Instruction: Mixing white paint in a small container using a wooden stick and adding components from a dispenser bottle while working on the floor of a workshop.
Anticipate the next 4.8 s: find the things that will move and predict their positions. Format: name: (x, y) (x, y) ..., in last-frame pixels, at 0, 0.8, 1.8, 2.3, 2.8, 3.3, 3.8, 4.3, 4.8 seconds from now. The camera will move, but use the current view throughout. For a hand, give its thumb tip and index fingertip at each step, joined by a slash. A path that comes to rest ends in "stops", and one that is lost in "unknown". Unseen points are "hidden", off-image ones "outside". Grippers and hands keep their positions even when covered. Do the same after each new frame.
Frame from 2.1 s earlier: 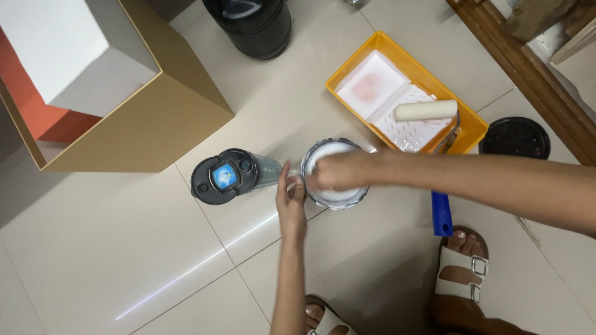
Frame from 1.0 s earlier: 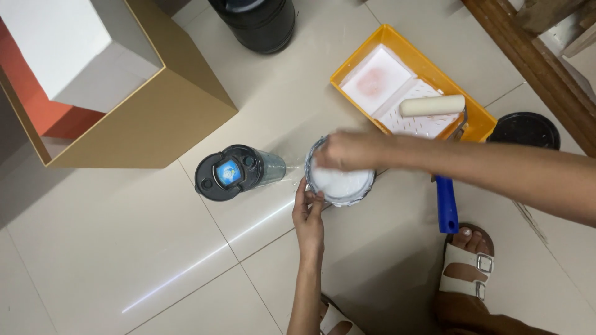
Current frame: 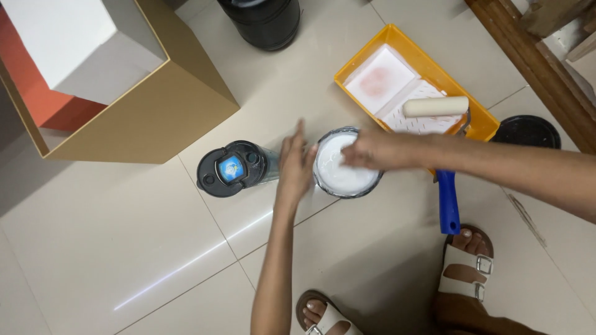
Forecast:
small container of white paint: (347, 163) (346, 168) (348, 167) (345, 172) (339, 167) (343, 169) stops
left hand: (317, 147)/(304, 129) (344, 195)/(326, 195) (342, 196)/(324, 195) (328, 193)/(312, 179) (338, 199)/(311, 192) (328, 197)/(311, 182) (324, 191)/(312, 173) (319, 187)/(312, 166) (338, 201)/(312, 186)
right hand: (344, 167)/(360, 168) (331, 171)/(343, 171) (329, 177)/(342, 175) (327, 168)/(346, 166) (325, 184)/(342, 183) (331, 170)/(345, 169) (327, 164)/(343, 161) (325, 175)/(344, 171) (336, 187)/(346, 185)

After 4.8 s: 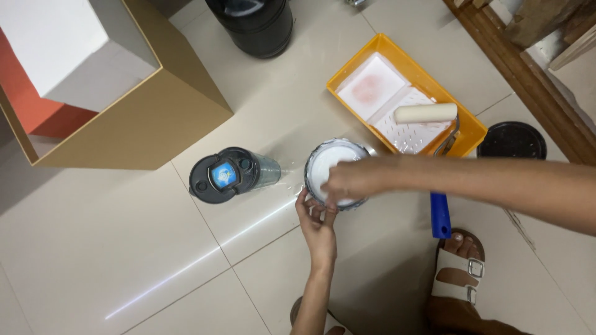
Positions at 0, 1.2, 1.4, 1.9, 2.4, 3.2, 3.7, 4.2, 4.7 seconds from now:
small container of white paint: (338, 173) (341, 173) (341, 171) (344, 178) (342, 176) (338, 176) (337, 175) (339, 180) (349, 182)
wooden stirring stick: hidden hidden hidden hidden hidden hidden hidden (340, 175) (386, 174)
left hand: (332, 203)/(306, 189) (318, 190)/(309, 163) (314, 186)/(309, 159) (330, 201)/(296, 185) (318, 197)/(303, 168) (321, 198)/(289, 188) (337, 208)/(302, 190) (337, 212)/(304, 191) (354, 216)/(316, 200)
right hand: (329, 189)/(339, 187) (322, 190)/(340, 187) (321, 196)/(339, 188) (328, 176)/(346, 170) (325, 172)/(343, 170) (332, 188)/(343, 190) (329, 192)/(349, 190) (342, 169)/(360, 170) (393, 153)/(392, 168)

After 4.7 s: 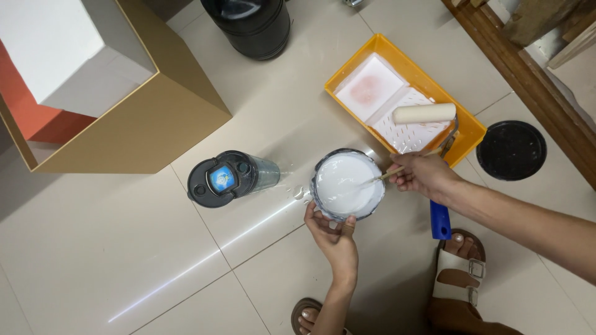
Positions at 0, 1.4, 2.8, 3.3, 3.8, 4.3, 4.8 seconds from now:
small container of white paint: (347, 184) (336, 185) (338, 181) (339, 177) (339, 176) (340, 177) (335, 178)
wooden stirring stick: (384, 176) hidden hidden (347, 155) (340, 152) hidden hidden
left hand: (353, 218)/(314, 203) (338, 216)/(305, 197) (330, 204)/(299, 176) (331, 204)/(300, 177) (332, 204)/(302, 176) (331, 204)/(301, 177) (326, 203)/(298, 172)
right hand: (390, 154)/(390, 169) (340, 177)/(354, 177) (325, 167)/(343, 159) (380, 152)/(376, 169) (352, 163)/(366, 154) (305, 183)/(318, 180) (333, 187)/(336, 182)

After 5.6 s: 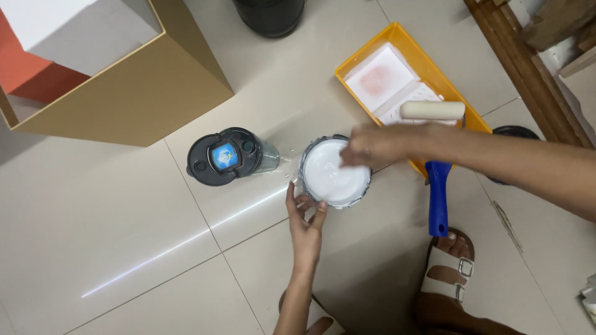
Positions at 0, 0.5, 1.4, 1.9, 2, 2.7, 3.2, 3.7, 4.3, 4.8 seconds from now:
wooden stirring stick: hidden (332, 186) hidden hidden hidden hidden hidden (345, 173) (348, 179) (351, 184)
left hand: (323, 202)/(290, 186) (313, 193)/(298, 174) (314, 193)/(300, 171) (313, 193)/(299, 173) (314, 194)/(300, 173) (315, 144)/(336, 132) (317, 171)/(298, 153) (350, 195)/(337, 201) (343, 204)/(329, 204) (336, 203)/(322, 194)
right hand: (341, 171)/(359, 171) (341, 179)/(350, 184) (323, 179)/(339, 177) (322, 192)/(340, 189) (322, 173)/(346, 169) (339, 187)/(349, 184) (347, 158)/(365, 160) (350, 174)/(362, 172) (353, 173)/(374, 173) (357, 188)/(373, 189)

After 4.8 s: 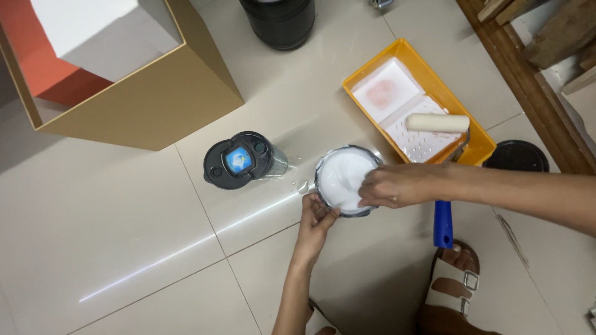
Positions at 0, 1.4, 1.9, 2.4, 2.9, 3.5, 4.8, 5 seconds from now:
wooden stirring stick: (354, 189) hidden hidden hidden hidden hidden (380, 151) (382, 151)
blue-gray water bottle with black lid: (246, 160) (246, 160) (246, 160) (246, 160) (246, 160) (246, 158) (278, 196) (277, 196)
left hand: (339, 208)/(325, 198) (340, 209)/(317, 193) (324, 201)/(304, 176) (338, 210)/(314, 187) (331, 202)/(309, 174) (291, 166)/(246, 150) (270, 221)/(277, 174) (270, 220)/(276, 174)
right hand: (360, 193)/(376, 194) (334, 186)/(355, 180) (329, 170)/(344, 168) (338, 187)/(356, 183) (335, 197)/(355, 189) (363, 172)/(375, 173) (361, 155)/(375, 161) (361, 153)/(385, 158)

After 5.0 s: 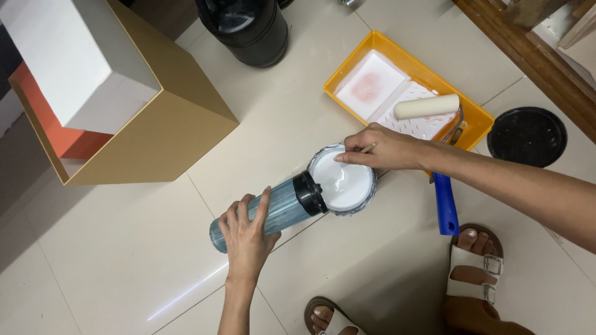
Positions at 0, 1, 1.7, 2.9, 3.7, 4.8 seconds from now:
wooden stirring stick: (359, 154) hidden hidden hidden hidden (351, 170)
blue-gray water bottle with black lid: (268, 211) (249, 181) (236, 168) (243, 164) stops
left hand: (273, 234)/(267, 191) (293, 186)/(268, 171) (261, 166)/(192, 171) (338, 216)/(327, 213) (339, 213)/(326, 211) (345, 211)/(333, 209)
right hand: (339, 159)/(365, 159) (336, 181)/(356, 181) (340, 191)/(354, 189) (335, 204)/(352, 198) (322, 201)/(341, 196) (360, 179)/(362, 177)

